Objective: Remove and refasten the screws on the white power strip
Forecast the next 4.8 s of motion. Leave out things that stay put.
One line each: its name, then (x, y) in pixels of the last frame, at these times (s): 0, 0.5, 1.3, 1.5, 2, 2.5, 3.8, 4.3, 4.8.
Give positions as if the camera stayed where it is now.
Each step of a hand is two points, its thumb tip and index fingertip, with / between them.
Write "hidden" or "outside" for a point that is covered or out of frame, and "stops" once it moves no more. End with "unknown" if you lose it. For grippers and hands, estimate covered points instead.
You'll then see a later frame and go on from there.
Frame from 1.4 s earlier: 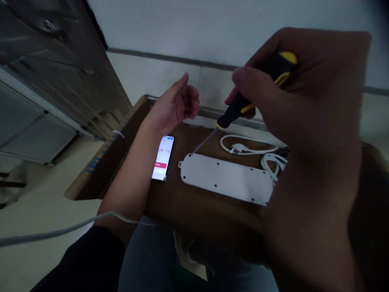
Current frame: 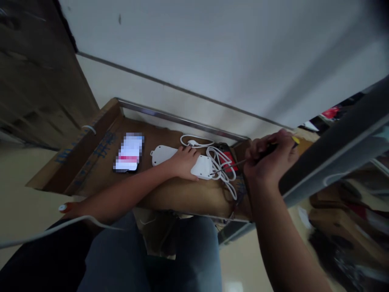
black and yellow screwdriver: (260, 155) (249, 140) (241, 150) (239, 145) (243, 152) (239, 148) (239, 145) (238, 142) (246, 146)
left hand: (198, 181)/(199, 157) (207, 176)/(208, 153) (208, 176)/(207, 152) (209, 176)/(207, 152) (214, 173)/(219, 168) (216, 171)/(214, 171) (219, 168)/(217, 166) stops
right hand: (288, 126)/(272, 143) (262, 116)/(255, 131) (253, 129)/(270, 131) (257, 128)/(265, 128) (272, 137)/(263, 144) (247, 149)/(256, 131) (243, 150)/(246, 133) (244, 141)/(243, 126) (245, 145)/(244, 127)

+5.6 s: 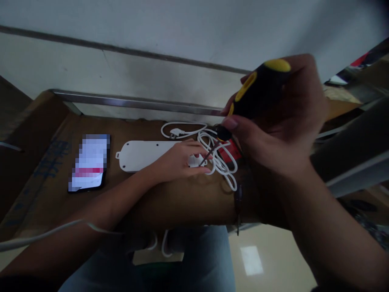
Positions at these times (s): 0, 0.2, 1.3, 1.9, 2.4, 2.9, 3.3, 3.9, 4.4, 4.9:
black and yellow screwdriver: (234, 119) (247, 124) (252, 126) (253, 126) (247, 127) (243, 127) (242, 127) (241, 127) (234, 124) (242, 123)
left hand: (211, 173)/(210, 160) (199, 173)/(206, 152) (194, 170)/(203, 151) (199, 170)/(206, 159) (201, 167)/(200, 166) (198, 170)/(204, 157) (196, 169)/(206, 157) (195, 169)/(206, 154) (198, 170)/(205, 159) (195, 169)/(207, 152)
right hand: (227, 123)/(244, 89) (238, 116)/(242, 96) (255, 88)/(274, 96) (262, 104)/(267, 92) unknown

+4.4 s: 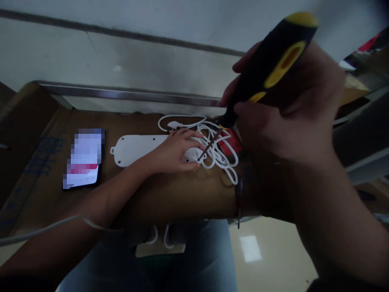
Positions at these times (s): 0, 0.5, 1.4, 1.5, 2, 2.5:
black and yellow screwdriver: (236, 109) (245, 109) (247, 113) (246, 113) (242, 115) (239, 115)
left hand: (197, 164)/(204, 152) (194, 163)/(206, 145) (193, 163)/(205, 147) stops
right hand: (228, 113)/(236, 77) (223, 90)/(242, 106) (234, 88)/(239, 100) (233, 89)/(238, 100) (227, 97)/(236, 107) (226, 97)/(243, 108)

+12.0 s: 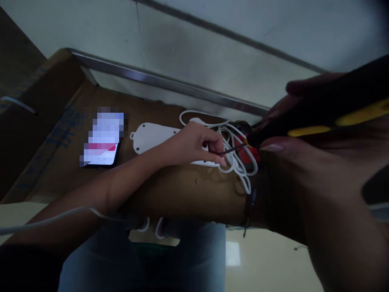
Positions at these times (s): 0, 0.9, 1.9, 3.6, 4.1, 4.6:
black and yellow screwdriver: (267, 134) (269, 123) (270, 132) hidden hidden (324, 103)
left hand: (228, 166)/(217, 158) (225, 164)/(215, 156) (229, 164)/(217, 153) (200, 165)/(210, 136) (209, 164)/(211, 155) (198, 166)/(200, 170)
right hand: (249, 146)/(295, 88) (246, 136)/(279, 88) (244, 140)/(265, 115) unknown

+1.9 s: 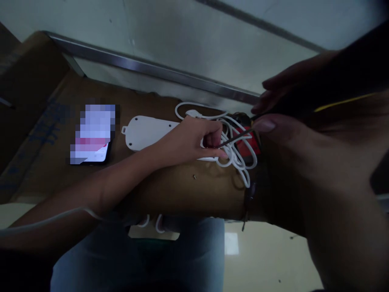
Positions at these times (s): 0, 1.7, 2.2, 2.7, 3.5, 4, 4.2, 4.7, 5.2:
black and yellow screwdriver: (274, 118) hidden hidden (334, 85) (307, 83) (300, 75) (297, 72) (289, 64) (298, 74)
left hand: (228, 157)/(214, 146) (197, 160)/(208, 129) (206, 158)/(209, 148) (195, 161)/(197, 164) (206, 183)/(199, 185) (215, 178)/(205, 181) (218, 154)/(215, 143) (217, 150)/(216, 128) (221, 126)/(221, 128)

